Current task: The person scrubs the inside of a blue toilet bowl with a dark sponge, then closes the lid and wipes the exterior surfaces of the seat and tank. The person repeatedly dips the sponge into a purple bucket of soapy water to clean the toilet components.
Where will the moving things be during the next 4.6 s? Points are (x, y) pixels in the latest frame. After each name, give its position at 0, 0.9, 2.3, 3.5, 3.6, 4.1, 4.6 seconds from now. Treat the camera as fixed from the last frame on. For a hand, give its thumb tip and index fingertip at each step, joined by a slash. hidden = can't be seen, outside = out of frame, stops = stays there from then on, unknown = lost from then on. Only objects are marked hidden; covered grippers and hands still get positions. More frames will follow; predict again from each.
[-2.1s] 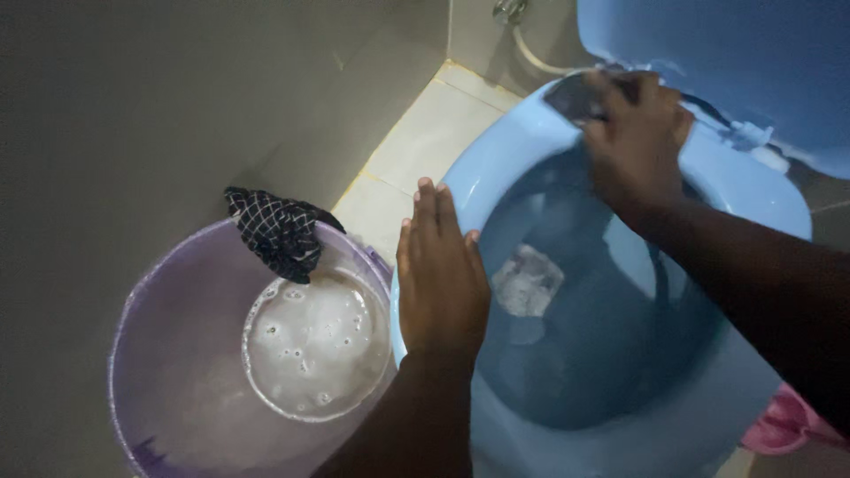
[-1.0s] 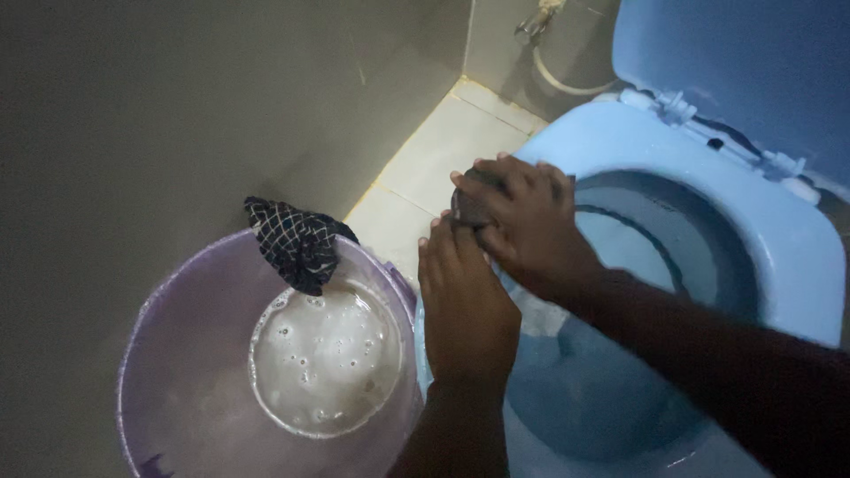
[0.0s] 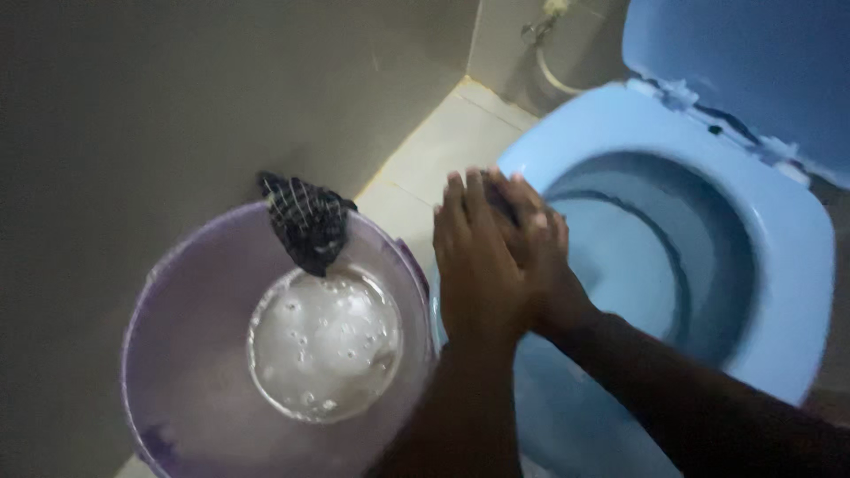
dark scouring sponge: (505, 206) outside (756, 138) (579, 289) (542, 284) (300, 349) (320, 361)
blue toilet lid: (746, 69) (746, 69) (691, 220) (644, 257) stops
left hand: (541, 217)/(468, 168) (801, 49)/(761, 36) (546, 81)/(577, 92) (479, 336)/(412, 340) (460, 341)/(401, 338) (225, 390)/(222, 388) (213, 390)/(208, 394)
right hand: (472, 267)/(475, 202) outside (732, 138)/(703, 164) (563, 290)/(585, 267) (531, 289)/(546, 259) (288, 344)/(294, 325) (300, 357)/(305, 361)

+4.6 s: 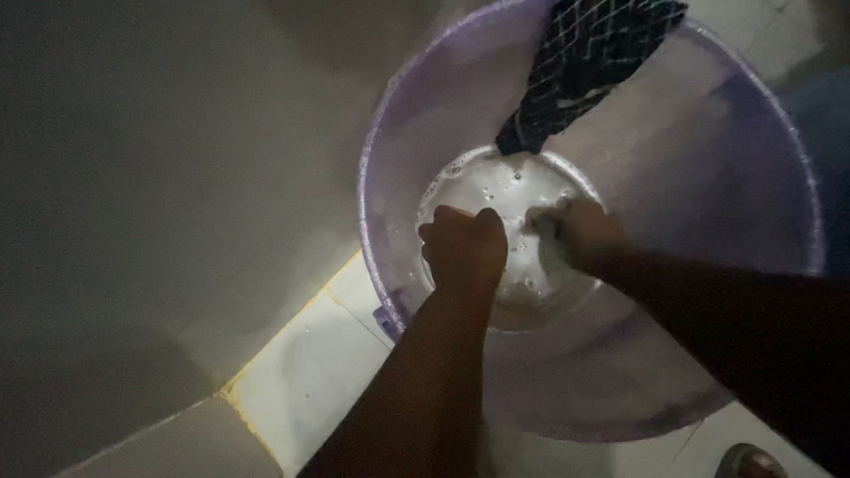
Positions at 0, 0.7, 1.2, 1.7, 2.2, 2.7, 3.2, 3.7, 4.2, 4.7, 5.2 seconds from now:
dark scouring sponge: (551, 232) (603, 226) outside outside outside outside outside outside outside outside outside
left hand: (486, 218)/(462, 222) (576, 129)/(519, 164) outside outside outside outside outside outside outside outside outside
right hand: (533, 220)/(528, 228) (600, 172)/(562, 217) unknown

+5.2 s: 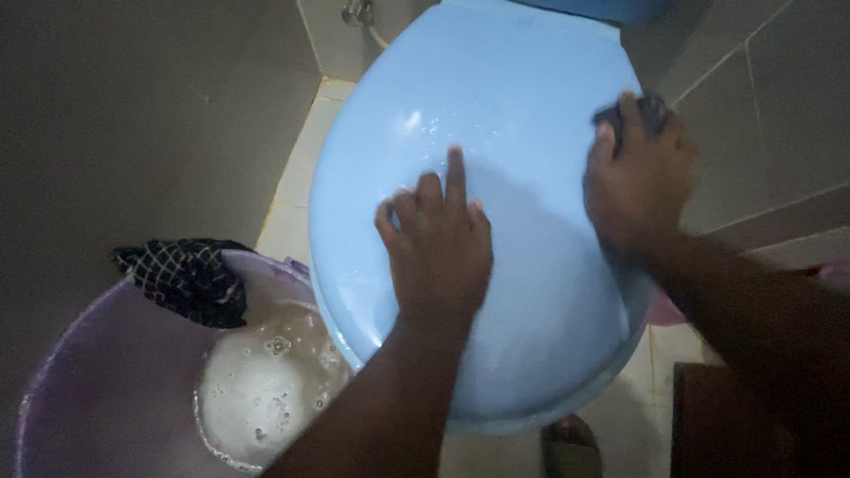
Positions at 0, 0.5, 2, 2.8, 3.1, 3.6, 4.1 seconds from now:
dark scouring sponge: (632, 122) (628, 74) (603, 51) (554, 24) (555, 19) (610, 24) (653, 54)
left hand: (476, 210)/(448, 156) (486, 130)/(454, 72) (508, 106)/(461, 45) (502, 108)/(458, 53) (496, 109)/(459, 52) (491, 111)/(460, 52) (488, 115)/(460, 53)
right hand: (603, 138)/(629, 95) (599, 87)/(623, 45) (570, 96)/(583, 40) (536, 86)/(537, 27) (522, 67)/(539, 20) (577, 73)/(623, 8) (627, 88)/(646, 33)

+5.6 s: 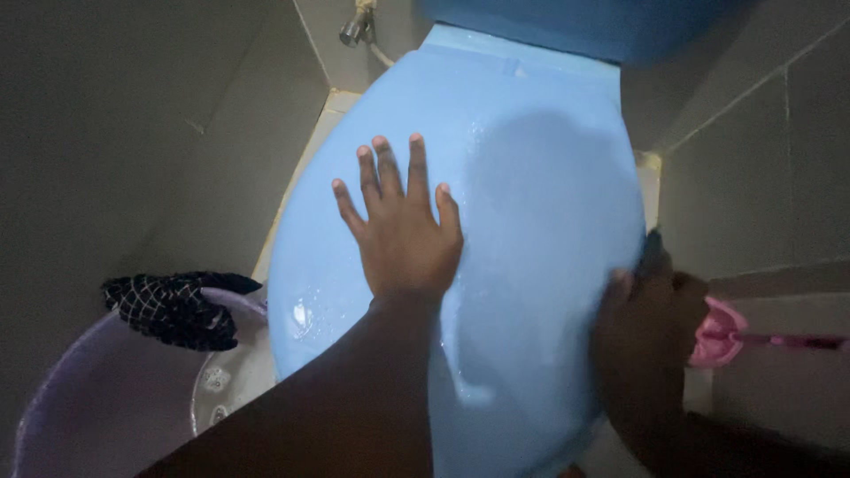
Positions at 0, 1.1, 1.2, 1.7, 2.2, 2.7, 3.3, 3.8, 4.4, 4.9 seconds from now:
dark scouring sponge: (651, 263) (584, 361) (605, 342) (485, 471) (356, 421) (329, 436) (307, 433) (295, 302) (282, 299) (279, 207)
left hand: (442, 192)/(411, 136) (430, 299)/(414, 250) (427, 304)/(411, 258) (366, 369)/(380, 350) (303, 398)/(303, 390) (353, 423)/(291, 433) (337, 428)/(269, 416) (310, 302)/(263, 282) (307, 306)/(253, 280) (308, 205)/(271, 182)
right hand: (619, 275)/(654, 257) (542, 367)/(602, 361) (572, 346)/(623, 346) (442, 470)/(501, 464) (362, 426)/(371, 393) (371, 372)/(354, 333) (387, 355)/(375, 316) (383, 355)/(370, 316) (380, 235)/(382, 194) (380, 213)/(379, 165)

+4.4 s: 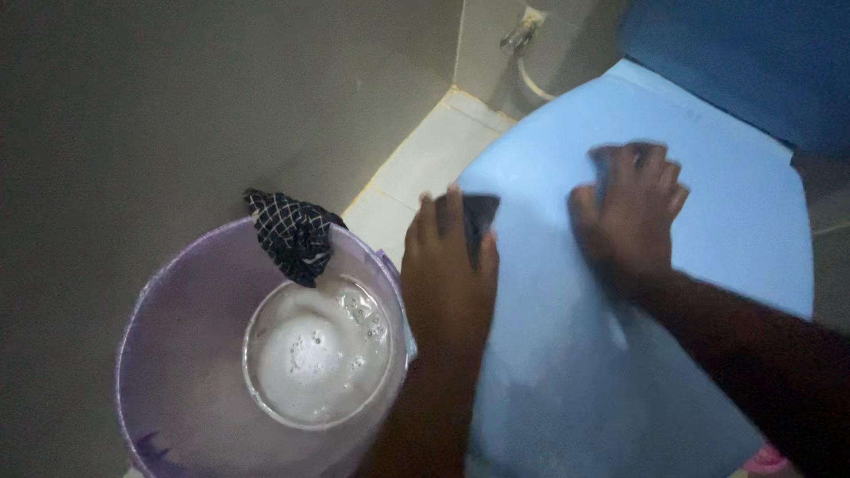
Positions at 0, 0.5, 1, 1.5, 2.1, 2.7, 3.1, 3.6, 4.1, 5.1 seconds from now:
dark scouring sponge: (466, 223) (492, 139) (519, 110) (533, 100) (582, 66) (605, 64) (613, 71) (545, 123) (546, 213) (566, 321)
left hand: (489, 239)/(446, 194) (527, 147)/(494, 114) (542, 110)/(515, 113) (558, 98)/(525, 104) (611, 67)/(566, 67) (622, 72)/(589, 78) (620, 93)/(613, 50) (577, 142)/(562, 81) (580, 227)/(560, 183) (468, 236)/(474, 207)
right hand: (582, 201)/(597, 164) (591, 180)/(609, 137) (587, 178)/(605, 132) (586, 178)/(614, 126) (587, 182)/(620, 126) (578, 196)/(616, 141) (577, 190)/(605, 141) (580, 181)/(620, 124) (632, 156)/(613, 148) (526, 373)/(538, 297)

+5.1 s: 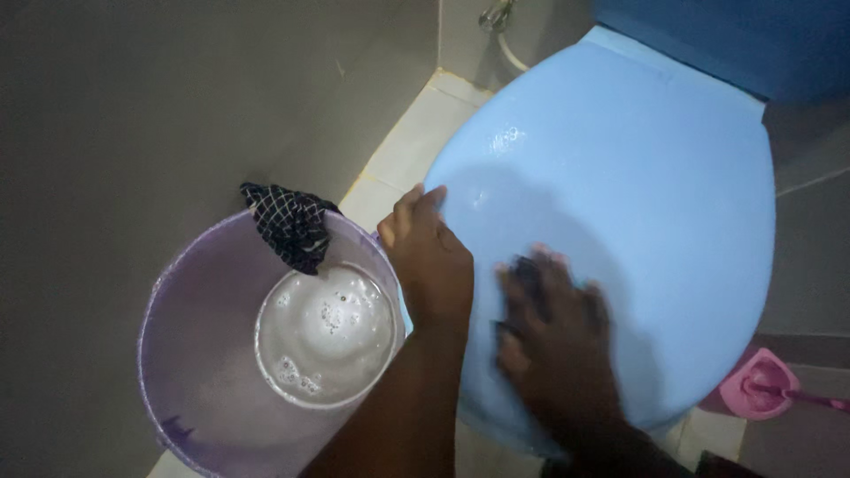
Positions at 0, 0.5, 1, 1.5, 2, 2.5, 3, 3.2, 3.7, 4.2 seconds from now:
dark scouring sponge: (535, 289) (519, 296) (517, 323) (518, 290) (566, 262) (536, 248) (549, 215) (551, 209) (532, 210) (521, 204)
left hand: (439, 223)/(442, 194) (477, 222)/(462, 192) (477, 231)/(457, 185) (471, 225)/(447, 180) (475, 224)/(436, 178) (476, 222)/(436, 177) (461, 220)/(435, 180) (465, 219)/(436, 181) (461, 214)/(423, 178) (463, 213)/(429, 177)
right hand: (504, 341)/(507, 271) (483, 338)/(502, 275) (500, 347)/(506, 287) (502, 312)/(522, 248) (546, 294)/(545, 238) (525, 282)/(516, 229) (531, 246)/(524, 197) (514, 236)/(527, 183) (497, 228)/(513, 172) (494, 225)/(502, 172)

